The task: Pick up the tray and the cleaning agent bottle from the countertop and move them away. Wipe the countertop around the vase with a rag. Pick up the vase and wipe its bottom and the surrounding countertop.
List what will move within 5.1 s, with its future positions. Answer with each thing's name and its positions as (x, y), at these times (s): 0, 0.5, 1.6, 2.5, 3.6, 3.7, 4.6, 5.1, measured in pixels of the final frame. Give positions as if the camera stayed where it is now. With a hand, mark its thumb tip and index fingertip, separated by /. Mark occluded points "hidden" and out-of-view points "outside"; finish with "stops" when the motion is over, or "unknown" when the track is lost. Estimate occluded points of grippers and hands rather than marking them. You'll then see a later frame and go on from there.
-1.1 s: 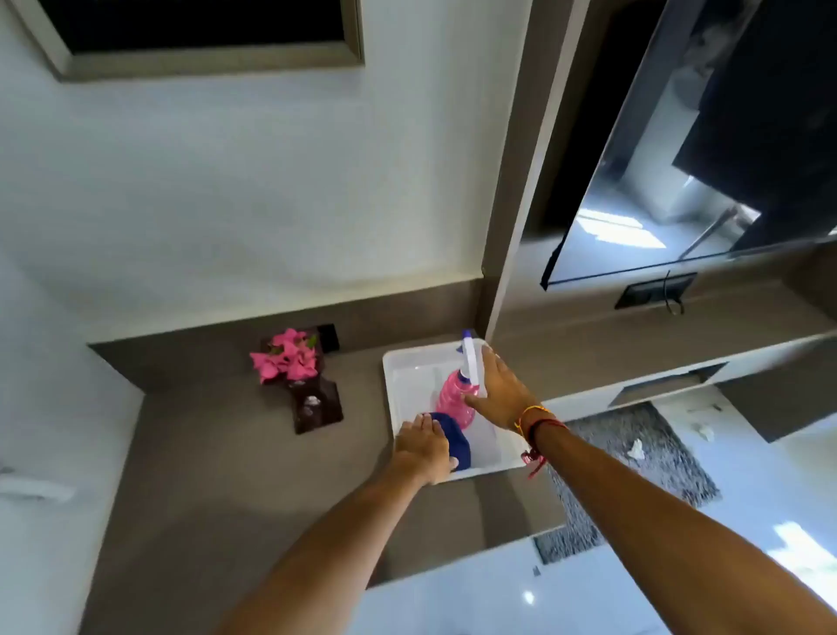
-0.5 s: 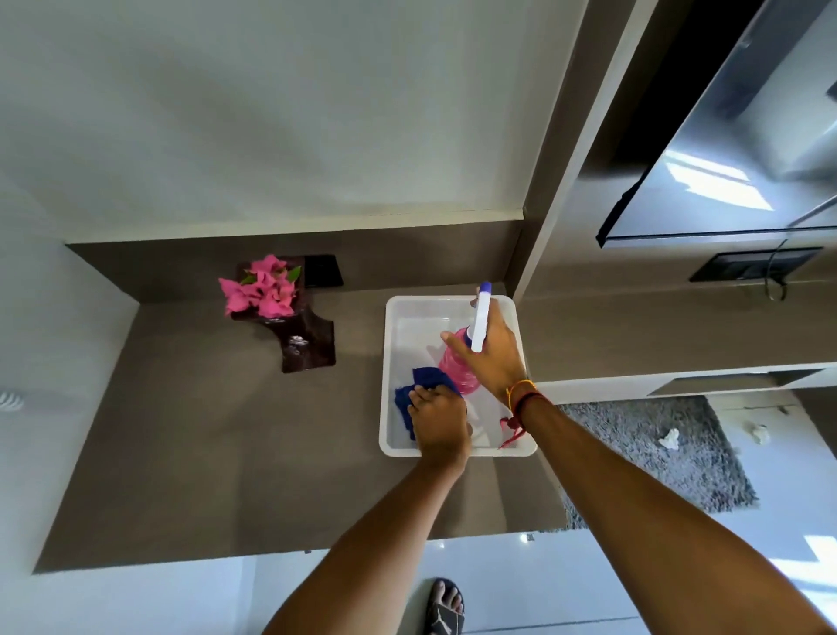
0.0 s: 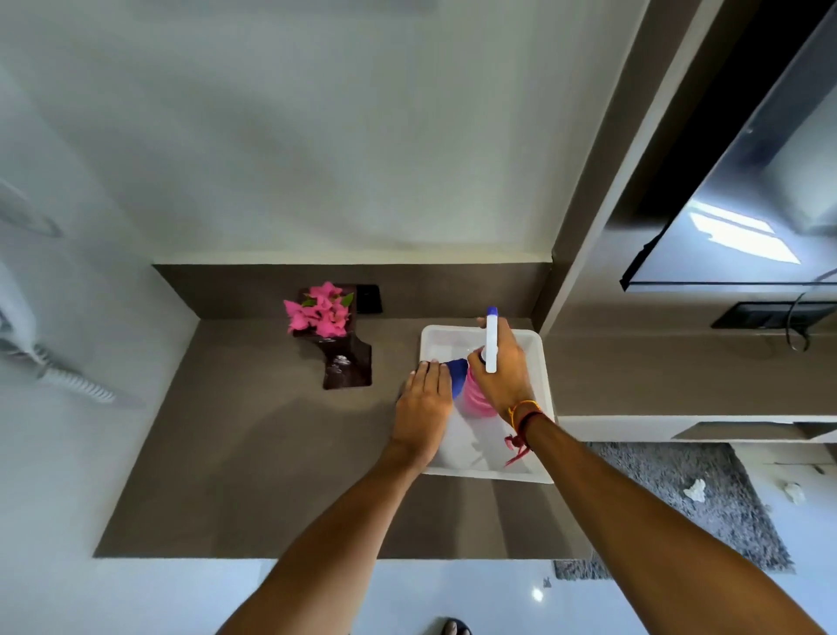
pink spray bottle: (483, 386) (345, 488) (487, 384) (485, 392) stops
blue rag: (451, 377) (294, 412) (382, 397) (367, 394) (308, 388) (307, 385) (349, 374) (326, 357)
left hand: (435, 416)/(436, 379) (280, 470)/(277, 447) (341, 458)/(355, 416) (352, 425)/(350, 409) (310, 408)/(298, 388) (311, 406)/(295, 381) (346, 397)/(335, 370) (340, 376)/(312, 355)
right hand: (473, 353)/(481, 328) (331, 427)/(332, 423) (472, 342)/(502, 319) (375, 366)/(363, 405) (338, 337)/(338, 279) (332, 343)/(341, 281) (323, 341)/(341, 290) (321, 345)/(340, 302)

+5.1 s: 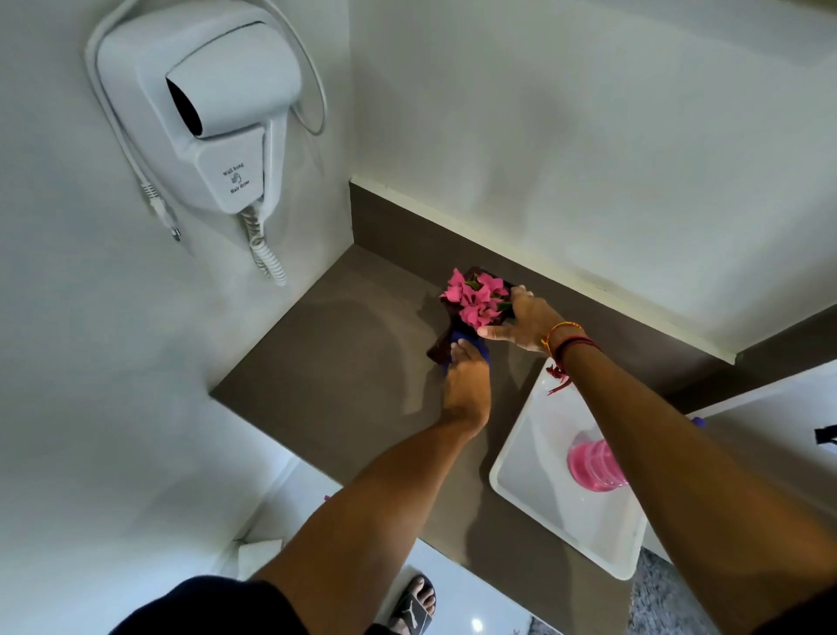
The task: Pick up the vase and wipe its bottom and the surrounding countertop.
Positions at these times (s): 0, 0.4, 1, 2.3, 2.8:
blue rag: (469, 346) (434, 347) hidden (459, 357) (474, 395)
left hand: (473, 368)/(458, 337) (438, 361)/(428, 355) (452, 396)/(452, 392) (460, 384)/(477, 362) (458, 405)/(471, 395)
right hand: (477, 335)/(504, 303) (477, 332)/(509, 298) (479, 333)/(512, 294) (476, 333)/(515, 291) (479, 332)/(519, 285)

